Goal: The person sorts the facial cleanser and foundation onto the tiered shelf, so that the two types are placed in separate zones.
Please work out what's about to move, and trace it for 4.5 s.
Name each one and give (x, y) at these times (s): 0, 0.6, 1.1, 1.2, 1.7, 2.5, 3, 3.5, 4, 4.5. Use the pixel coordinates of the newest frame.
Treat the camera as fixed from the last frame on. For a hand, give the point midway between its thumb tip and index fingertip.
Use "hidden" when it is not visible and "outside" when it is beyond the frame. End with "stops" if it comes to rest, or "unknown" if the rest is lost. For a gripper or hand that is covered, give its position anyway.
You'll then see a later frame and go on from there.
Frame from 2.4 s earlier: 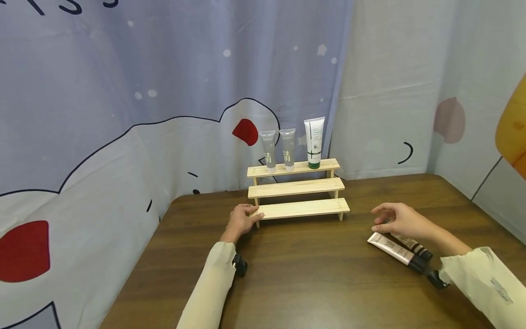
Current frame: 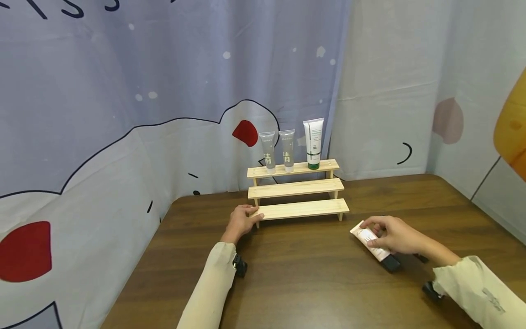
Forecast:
pink BB cream tube with black cap: (375, 247) (363, 237) (348, 231) (345, 229) (333, 222) (318, 214) (315, 208) (305, 201) (291, 195) (280, 186)
right hand: (358, 235) (348, 227) (335, 218) (333, 216) (324, 209) (313, 203) (311, 197) (302, 191) (289, 183) (279, 175)

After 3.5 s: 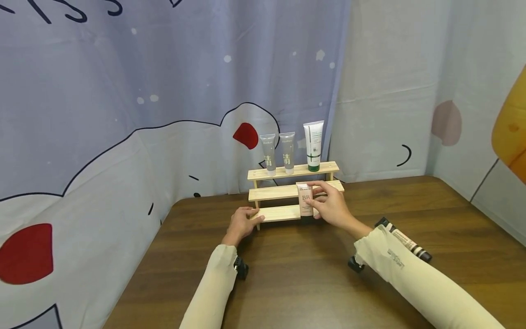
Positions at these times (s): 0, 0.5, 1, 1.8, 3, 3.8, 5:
pink BB cream tube with black cap: (306, 203) (292, 197) (281, 188) (279, 179) stops
right hand: (302, 192) (289, 185) (280, 177) (277, 170) (282, 176) (301, 187) unknown

